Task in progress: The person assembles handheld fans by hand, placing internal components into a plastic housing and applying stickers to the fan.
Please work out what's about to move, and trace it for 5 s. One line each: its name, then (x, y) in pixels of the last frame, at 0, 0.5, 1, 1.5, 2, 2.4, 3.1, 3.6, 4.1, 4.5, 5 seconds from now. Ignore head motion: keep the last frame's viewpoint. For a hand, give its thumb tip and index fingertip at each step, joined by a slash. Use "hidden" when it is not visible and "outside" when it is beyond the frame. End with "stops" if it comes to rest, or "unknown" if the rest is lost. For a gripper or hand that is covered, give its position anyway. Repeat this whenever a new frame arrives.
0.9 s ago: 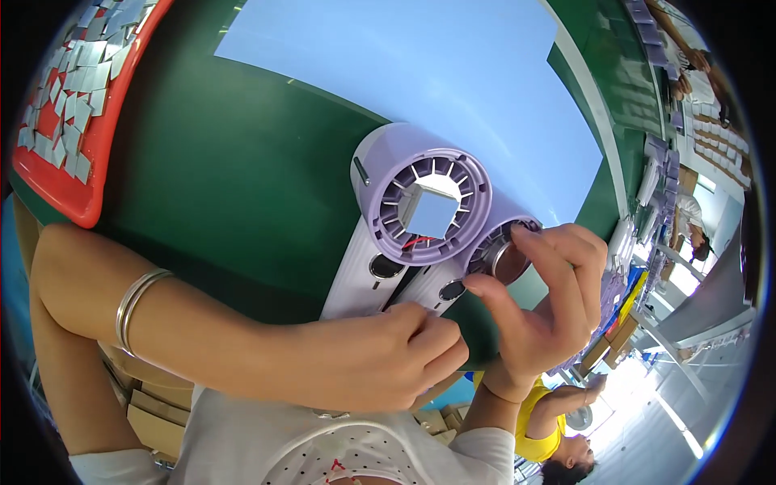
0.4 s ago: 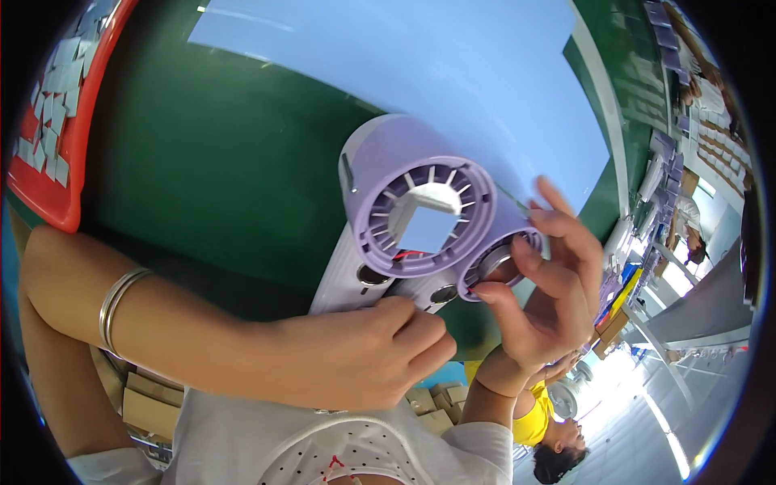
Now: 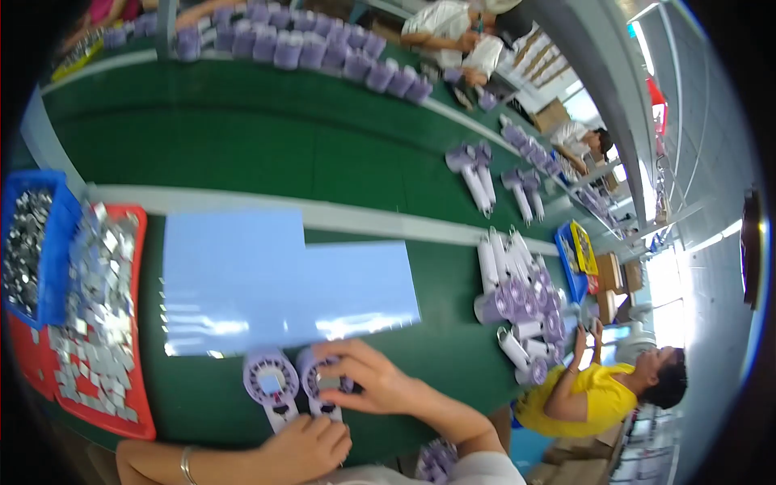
purple handheld fan: (278, 403) (278, 403) (278, 403) (278, 403) (278, 403) (278, 403) (278, 403) (278, 403) (278, 403) (278, 403) (298, 402)
purple handheld fan: (325, 400) (325, 400) (325, 400) (325, 400) (325, 400) (325, 400) (325, 400) (325, 400) (325, 400) (325, 400) (344, 383)
round metal cap: (329, 381) (336, 377) (336, 377) (336, 377) (336, 377) (336, 377) (336, 377) (336, 377) (336, 377) (336, 377) (348, 357)
round metal cap: hidden hidden hidden hidden hidden hidden hidden hidden hidden (245, 404) (292, 386)
left hand: (337, 449)/(340, 435) (340, 451)/(346, 432) (302, 418)/(314, 416) (297, 396)/(287, 387) (269, 367)/(271, 343) (278, 385)/(294, 331) (270, 396)/(275, 364) (269, 394)/(274, 369) (271, 393)/(279, 368) (283, 395)/(288, 355) (293, 397)/(292, 341)
right hand: (327, 396)/(323, 372) (349, 392)/(373, 330) (319, 429)/(309, 451) (305, 383)/(292, 394) (300, 363)/(294, 359) (323, 359)/(328, 325) (310, 384)/(297, 362) (309, 381)/(302, 361) (312, 377)/(305, 358) (339, 384)/(348, 342) (299, 419)/(322, 386)

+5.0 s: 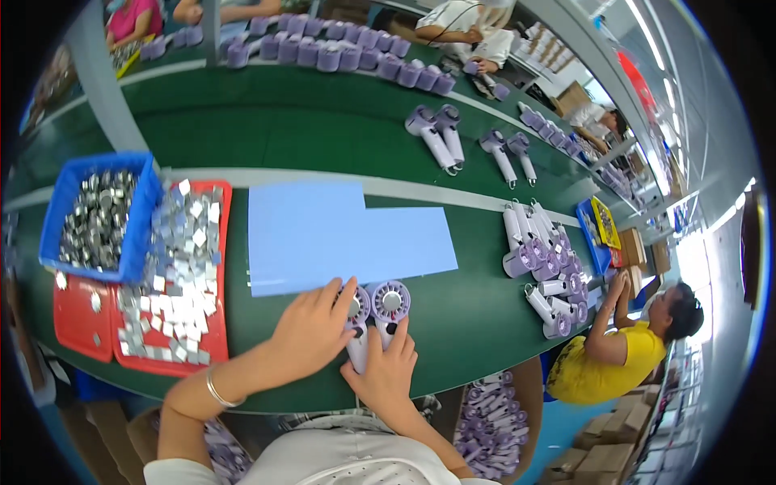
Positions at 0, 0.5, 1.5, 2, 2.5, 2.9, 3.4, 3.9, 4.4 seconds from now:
purple handheld fan: (356, 327) (447, 260) (451, 135) (449, 145) stops
purple handheld fan: (389, 323) (473, 257) (468, 142) (465, 155) stops
round metal cap: (392, 301) (481, 241) (472, 127) (472, 132) (472, 132) (472, 132) (472, 132) hidden hidden
round metal cap: (354, 307) (463, 231) (453, 115) (454, 122) (454, 122) (454, 122) (454, 122) hidden hidden
left hand: (348, 334)/(350, 281) (354, 352)/(368, 318) (470, 385)/(463, 383) (481, 360)/(483, 351) (473, 386)/(472, 381) (472, 401)/(479, 383) (447, 401)/(451, 393) (444, 379)/(446, 371) (444, 482)/(464, 471)
right hand: (350, 363)/(371, 328) (425, 302)/(448, 269) (459, 162)/(469, 151) (483, 166)/(492, 158) (311, 367)/(295, 356) (308, 382)/(291, 372) (312, 384)/(303, 376) (299, 383)/(295, 375) (430, 393)/(437, 387)

